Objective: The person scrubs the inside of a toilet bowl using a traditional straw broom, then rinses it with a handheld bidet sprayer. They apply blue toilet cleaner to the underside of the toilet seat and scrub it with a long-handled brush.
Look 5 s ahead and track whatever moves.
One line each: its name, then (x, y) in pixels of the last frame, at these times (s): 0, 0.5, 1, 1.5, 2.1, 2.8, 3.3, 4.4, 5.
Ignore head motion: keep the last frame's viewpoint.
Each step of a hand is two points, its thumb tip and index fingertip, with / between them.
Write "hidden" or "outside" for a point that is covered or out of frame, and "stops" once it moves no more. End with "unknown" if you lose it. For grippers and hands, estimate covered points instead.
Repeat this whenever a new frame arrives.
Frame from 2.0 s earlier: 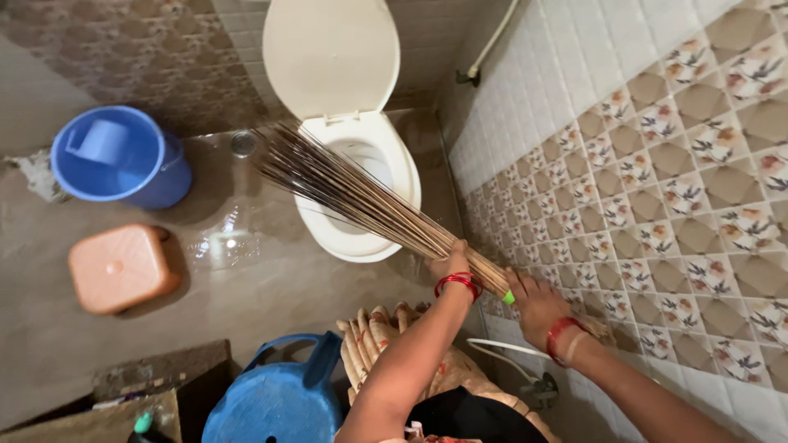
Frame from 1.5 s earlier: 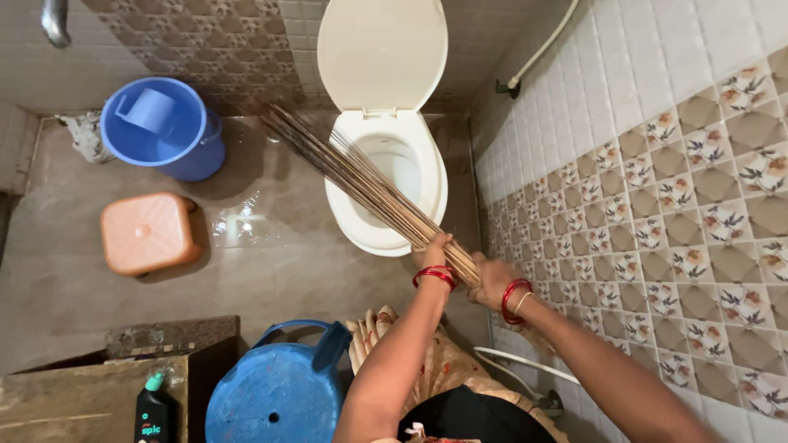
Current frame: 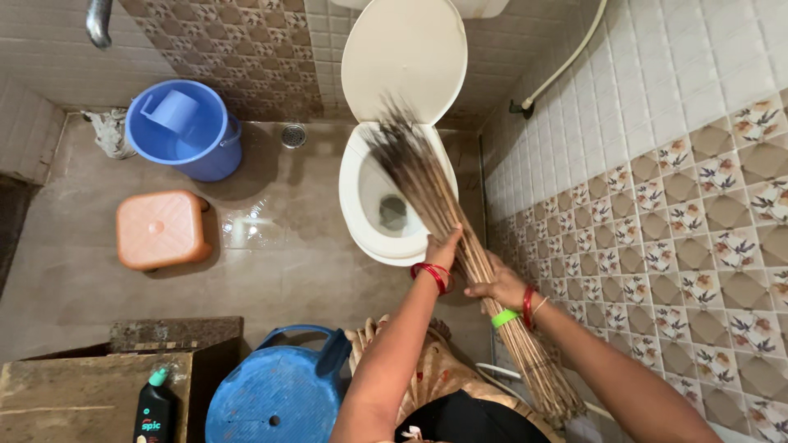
straw broom with green band: (468, 256) (463, 239) (450, 246) (449, 259) (476, 259) (452, 220) (408, 212) (395, 221) (424, 223)
left hand: (459, 226)/(438, 231) (453, 222)/(448, 224) (457, 214)/(407, 231) (444, 220)/(437, 220) (467, 212)/(456, 214) (451, 174)/(431, 174) (420, 162)/(419, 175) (397, 171)/(399, 177) (421, 158)/(413, 162)
right hand: (470, 293)/(478, 249) (463, 260)/(478, 223) (475, 309)/(480, 252) (458, 304)/(463, 249) (458, 256)/(472, 213) (436, 176)/(439, 165) (393, 165)/(395, 155) (383, 180)/(388, 172) (413, 182)/(416, 173)

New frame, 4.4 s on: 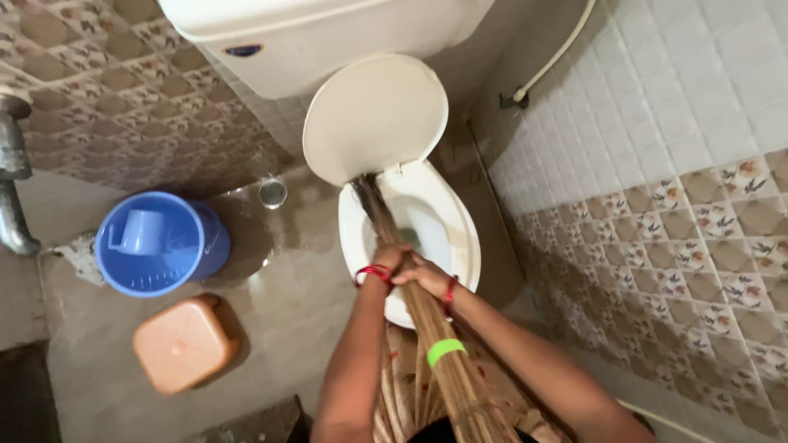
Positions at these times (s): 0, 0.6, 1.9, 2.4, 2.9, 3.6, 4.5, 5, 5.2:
straw broom with green band: (425, 310) (459, 312) (460, 295) (475, 288) (474, 294) (445, 311) (440, 320) (503, 307) (520, 314)
left hand: (408, 246)/(410, 248) (435, 238)/(423, 233) (441, 268)/(446, 259) (466, 280)/(460, 255) (461, 263)/(457, 252) (410, 269)/(417, 262) (410, 275)/(409, 266) (464, 273)/(455, 266) (484, 278)/(471, 273)
right hand: (403, 282)/(401, 260) (436, 275)/(432, 253) (442, 242)/(434, 243) (453, 245)/(449, 243) (448, 244)/(445, 239) (422, 267)/(417, 245) (416, 274)/(417, 256) (482, 262)/(484, 246) (498, 266)/(500, 246)

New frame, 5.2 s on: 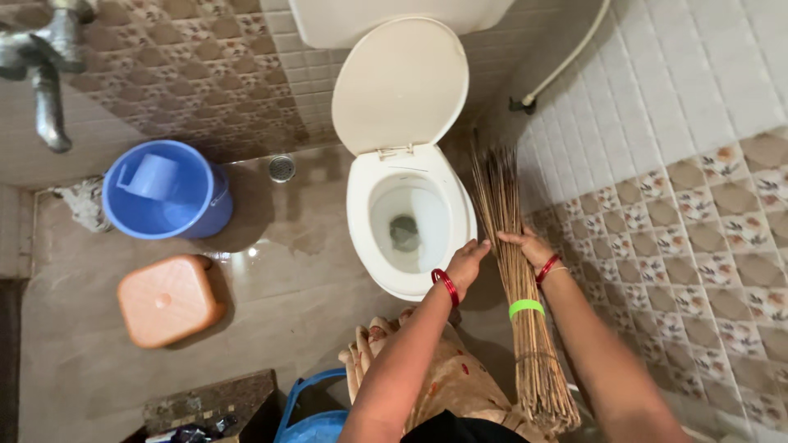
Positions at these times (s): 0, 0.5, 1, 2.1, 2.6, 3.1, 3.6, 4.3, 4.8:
straw broom with green band: (517, 277) (543, 291) (568, 314) (584, 290) (576, 284) (582, 287) (593, 291) stops
white handheld bidet sprayer: hidden outside outside outside outside outside outside outside (747, 361)
left hand: (487, 242)/(474, 243) (552, 294)/(543, 270) (576, 297)/(561, 289) (622, 305)/(617, 275) (620, 299)/(603, 269) (623, 304)/(601, 275) (666, 360)/(674, 349) outside (695, 326)/(698, 325)
right hand: (501, 235)/(504, 221) (550, 268)/(554, 257) (587, 304)/(577, 301) (648, 318)/(647, 299) (636, 316)/(636, 304) (640, 317)/(640, 305) (697, 369)/(706, 356) outside (709, 353)/(682, 335)

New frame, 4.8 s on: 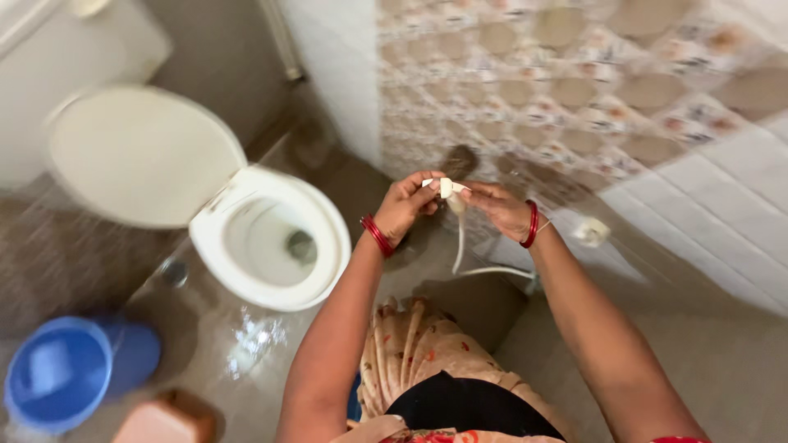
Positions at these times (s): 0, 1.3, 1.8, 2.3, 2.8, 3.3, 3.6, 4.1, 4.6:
white handheld bidet sprayer: (449, 193) (220, 236) (215, 227) (213, 214) (228, 202) (232, 203) (232, 205) (258, 210) (383, 223)
left hand: (434, 185)/(443, 180) (261, 220)/(276, 217) (267, 209)/(280, 209) (270, 197)/(284, 206) (291, 188)/(303, 190) (297, 187)/(310, 187) (298, 188)/(311, 188) (318, 191)/(330, 193) (426, 212)/(431, 201)
right hand: (469, 194)/(454, 192) (266, 208)/(271, 220) (258, 198)/(266, 212) (263, 182)/(270, 198) (277, 170)/(282, 185) (282, 169)/(284, 183) (281, 171)/(286, 186) (300, 174)/(307, 192) (412, 199)/(416, 213)

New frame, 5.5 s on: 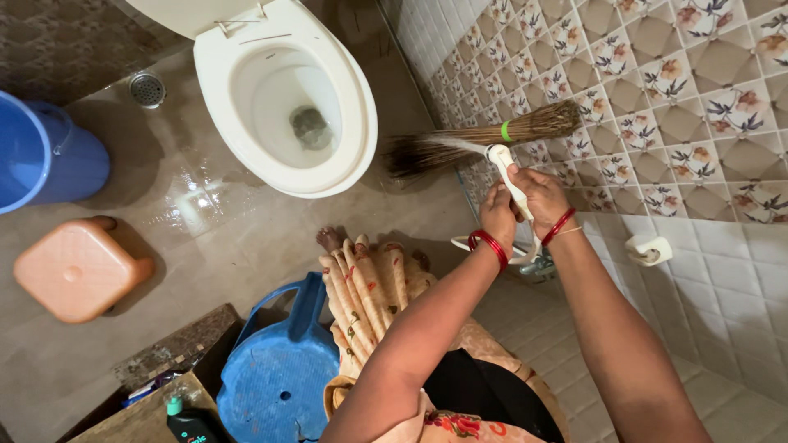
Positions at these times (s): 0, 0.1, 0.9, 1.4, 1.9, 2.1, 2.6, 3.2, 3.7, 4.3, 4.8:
white handheld bidet sprayer: (510, 177) (509, 178) (517, 183) (525, 182) (526, 178) (525, 177) (519, 175) (517, 177) (517, 176) (517, 176) (518, 166)
left hand: (504, 187)/(515, 177) (505, 187)/(517, 181) (512, 192)/(526, 187) (519, 193)/(532, 184) (521, 190)/(531, 180) (520, 189)/(527, 177) (515, 188)/(525, 178) (514, 189)/(526, 183) (512, 187)/(524, 177) (515, 188)/(525, 177) (509, 179)/(517, 168)
right hand: (513, 169)/(507, 184) (512, 169)/(506, 185) (521, 173)/(514, 188) (528, 172)/(521, 189) (532, 172)/(523, 186) (531, 171)/(522, 184) (523, 169)/(516, 184) (519, 169)/(517, 187) (520, 169)/(514, 185) (520, 166)/(517, 186) (523, 159)/(513, 173)

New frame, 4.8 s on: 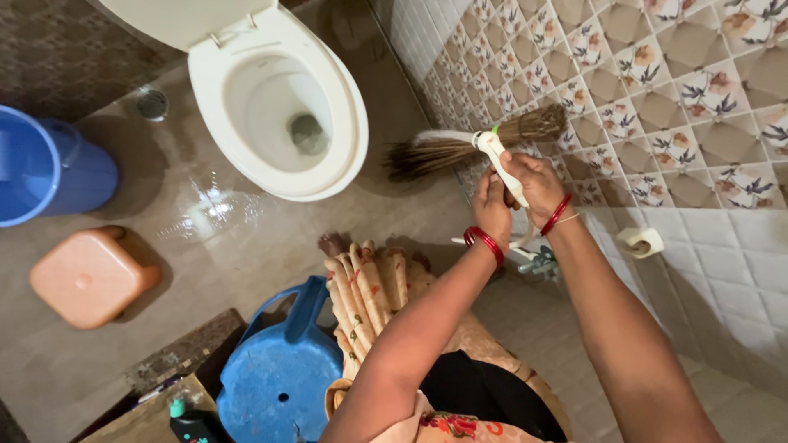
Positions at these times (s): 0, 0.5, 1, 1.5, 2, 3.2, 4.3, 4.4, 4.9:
white handheld bidet sprayer: (502, 164) (449, 113) (365, 108) (332, 116) (281, 166) (256, 147) (267, 125) (263, 126) (240, 147)
left hand: (495, 177)/(503, 165) (439, 132)/(443, 112) (358, 129)/(361, 106) (331, 135)/(335, 115) (259, 163)/(276, 163) (245, 146)/(257, 148) (256, 123)/(267, 122) (252, 126)/(263, 125) (217, 149)/(230, 144)
right hand: (506, 156)/(497, 170) (460, 109)/(441, 117) (377, 102)/(365, 113) (335, 115)/(328, 126) (280, 180)/(281, 166) (247, 153)/(250, 146) (262, 132)/(267, 125) (258, 134)/(261, 127) (233, 159)/(235, 145)

